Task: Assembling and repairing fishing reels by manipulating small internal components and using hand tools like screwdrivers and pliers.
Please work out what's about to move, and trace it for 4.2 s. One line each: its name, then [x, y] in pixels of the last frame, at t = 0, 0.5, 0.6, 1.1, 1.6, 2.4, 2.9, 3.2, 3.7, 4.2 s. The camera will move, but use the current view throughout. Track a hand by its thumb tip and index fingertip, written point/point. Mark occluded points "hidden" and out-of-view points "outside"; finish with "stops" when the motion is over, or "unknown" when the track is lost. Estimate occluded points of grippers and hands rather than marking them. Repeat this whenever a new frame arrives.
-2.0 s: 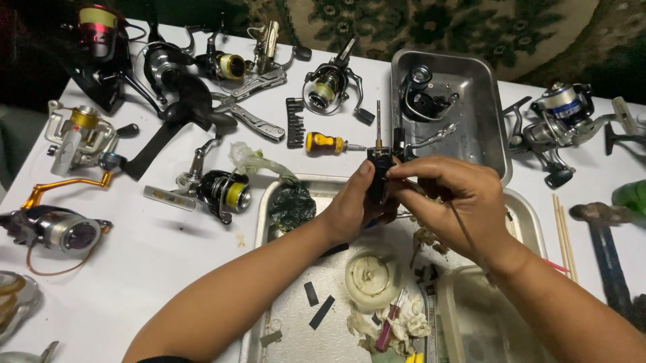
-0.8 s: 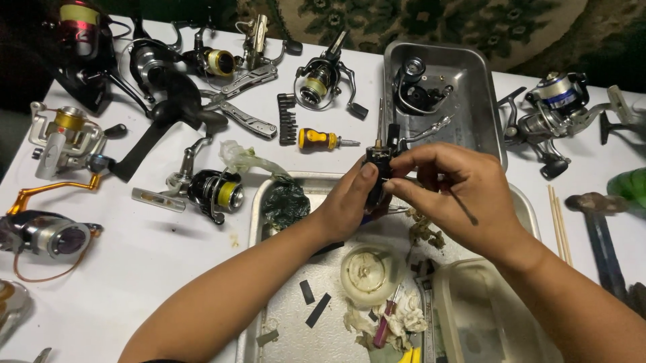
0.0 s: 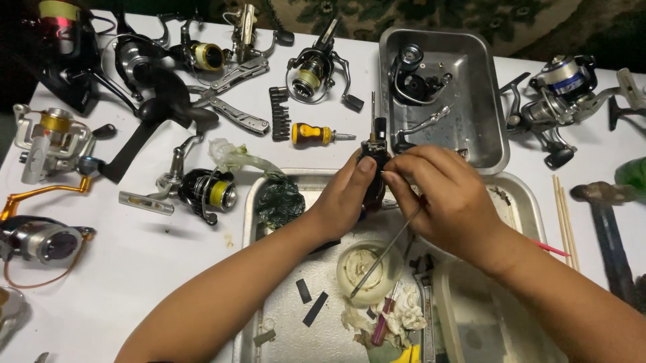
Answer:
black fishing reel body with shaft: [373, 169] [368, 166] [366, 164] stops
long screwdriver with red and clear handle: [406, 228] [427, 210] [487, 159] [517, 182] [475, 189] [467, 188] [468, 188] [468, 186] [476, 184] [479, 185]
left hand: [371, 159]/[380, 175] [360, 147]/[387, 172] [358, 142]/[384, 171] [388, 180]/[384, 171] [388, 180]/[385, 172] [389, 183]/[385, 174] [388, 182]/[385, 170] [385, 177]/[382, 163] [387, 179]/[381, 168] [390, 179]/[382, 168]
right hand: [388, 176]/[391, 169] [412, 172]/[406, 162] [467, 149]/[444, 153] [526, 197]/[528, 165] [505, 206]/[500, 188] [502, 204]/[498, 187] [507, 201]/[509, 179] [523, 201]/[515, 182] [522, 196]/[537, 166] [540, 187]/[545, 180]

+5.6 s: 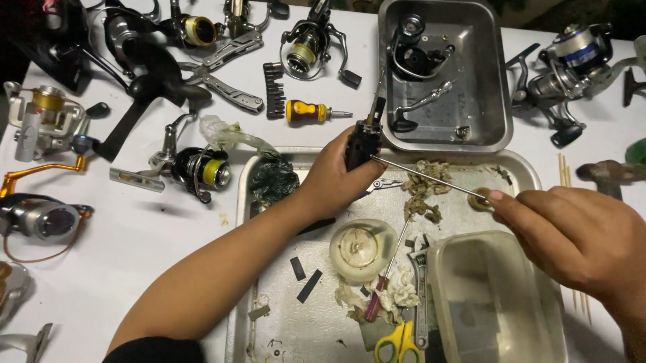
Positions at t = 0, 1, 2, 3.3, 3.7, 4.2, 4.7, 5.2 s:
black fishing reel body with shaft: [362, 144] [330, 113] [335, 117] [356, 135] [359, 137] [361, 139] [359, 141] [369, 153]
long screwdriver with red and clear handle: [466, 193] [487, 136] [461, 132] stops
screwdriver with purple handle: [386, 273] [386, 273] [383, 272] [463, 167] [451, 171] [451, 173] [443, 180] [455, 199]
left hand: [382, 164]/[377, 153] [353, 127]/[346, 125] [359, 134]/[354, 131] [382, 147]/[375, 142] [385, 154]/[376, 145] [384, 156]/[378, 146] [383, 155]/[378, 147] [391, 171]/[384, 165]
right hand: [505, 214]/[496, 194] [500, 139]/[497, 131] [365, 325]/[375, 325] [475, 188]/[476, 162] [464, 186]/[460, 171] [463, 190]/[457, 174] [465, 196]/[451, 173] [464, 210]/[457, 198]

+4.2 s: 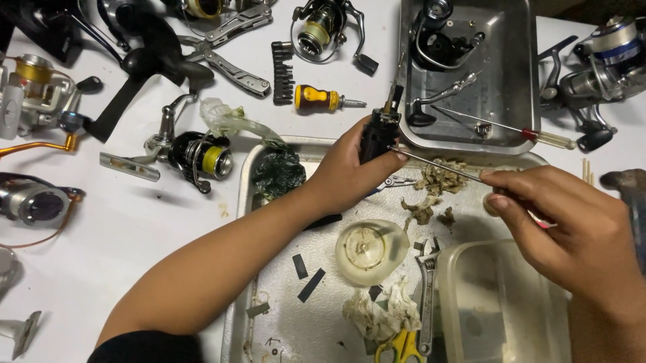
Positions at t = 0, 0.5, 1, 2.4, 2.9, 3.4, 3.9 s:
black fishing reel body with shaft: [380, 135] [378, 138] [389, 152] [407, 171] [446, 227] [434, 227] [491, 190]
screwdriver with purple handle: [474, 178] [464, 184] [473, 207] [535, 200] [561, 158] [525, 162] [595, 140]
left hand: [404, 157]/[397, 144] [404, 155]/[397, 146] [412, 175]/[404, 167] [431, 201]/[429, 176] [470, 276]/[474, 189] [459, 272]/[448, 167] [285, 209]/[265, 99]
right hand: [491, 200]/[485, 182] [489, 205]/[476, 179] [486, 220]/[481, 207] [544, 215]/[535, 204] [505, 159]/[478, 148] [457, 242]/[450, 163] [527, 180]/[550, 111]

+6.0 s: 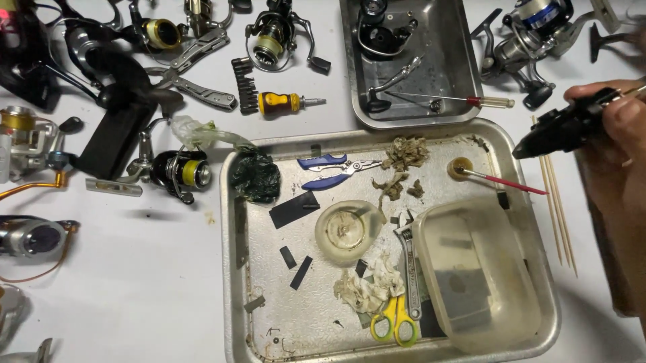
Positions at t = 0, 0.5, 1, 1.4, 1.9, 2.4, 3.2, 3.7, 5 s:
black fishing reel body with shaft: [561, 129] [465, 121] [387, 138] [338, 124] [327, 125] [328, 125] [331, 125] stops
screwdriver with purple handle: hidden [547, 45] [420, 87] [492, 107] [412, 160] [403, 162] [404, 166] [415, 173] [415, 174]
right hand: [615, 104]/[589, 101] [485, 98]/[512, 32] [386, 137]/[402, 65] [485, 143]/[473, 85] [429, 179]/[417, 159] [423, 178]/[411, 162] [429, 180]/[410, 168] [421, 191]/[414, 165] [435, 174]/[412, 170]

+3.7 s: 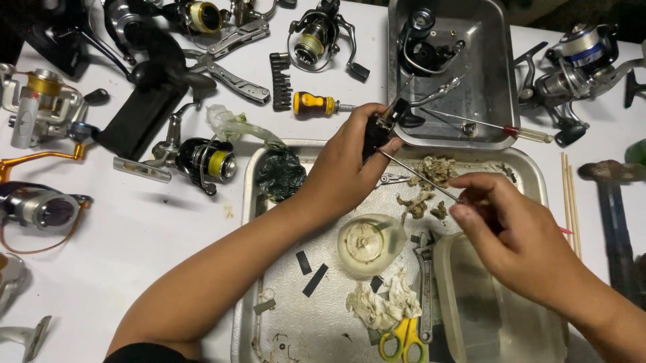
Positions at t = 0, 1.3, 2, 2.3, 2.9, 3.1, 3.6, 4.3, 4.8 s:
black fishing reel body with shaft: [378, 135] [381, 137] [383, 142] [385, 143] [387, 146] [386, 145] [389, 150] stops
screwdriver with purple handle: [451, 196] [451, 196] [446, 193] [450, 199] [439, 197] [440, 202] [441, 196] [442, 195] [436, 198]
left hand: [397, 143]/[386, 114] [399, 147]/[386, 115] [403, 152]/[391, 120] [402, 153]/[391, 122] [405, 157]/[393, 126] [404, 154]/[390, 123] [409, 160]/[397, 128] stops
right hand: [456, 215]/[450, 187] [474, 200]/[447, 192] [462, 208]/[450, 188] [461, 211]/[441, 189] [476, 208]/[439, 191] [452, 208]/[429, 192] [461, 206]/[437, 193] [472, 198]/[438, 189] [454, 210]/[432, 194]

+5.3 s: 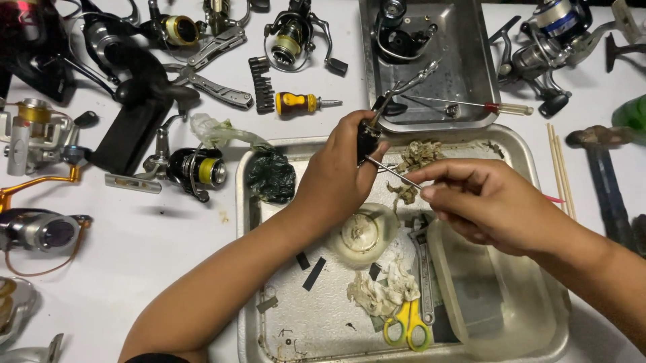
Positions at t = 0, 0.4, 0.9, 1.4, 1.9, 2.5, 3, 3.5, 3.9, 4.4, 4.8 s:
black fishing reel body with shaft: [367, 139] [366, 139] [369, 141] [368, 139] [368, 138] [367, 141] [366, 138] [363, 137] [361, 133] [358, 130] [359, 127]
screwdriver with purple handle: [424, 189] [420, 181] [424, 189] [422, 183] [422, 185] [415, 187] [416, 171] [410, 180] [410, 172] [404, 159] [402, 164]
left hand: [382, 150]/[369, 116] [386, 149]/[375, 119] [386, 152]/[373, 116] [385, 150]/[372, 117] [384, 148]/[370, 116] [383, 152]/[370, 117] [383, 148]/[371, 118] [380, 148]/[365, 114] [380, 142]/[365, 113] [376, 138]/[360, 109] [376, 138]/[360, 105]
right hand: [427, 194]/[407, 180] [469, 184]/[413, 173] [428, 192]/[404, 177] [425, 185]/[405, 169] [415, 192]/[403, 178] [414, 187]/[393, 182] [450, 166]/[405, 157] [403, 180]/[385, 176] [413, 180]/[403, 163] [425, 158]/[391, 146] [402, 179]/[380, 156]

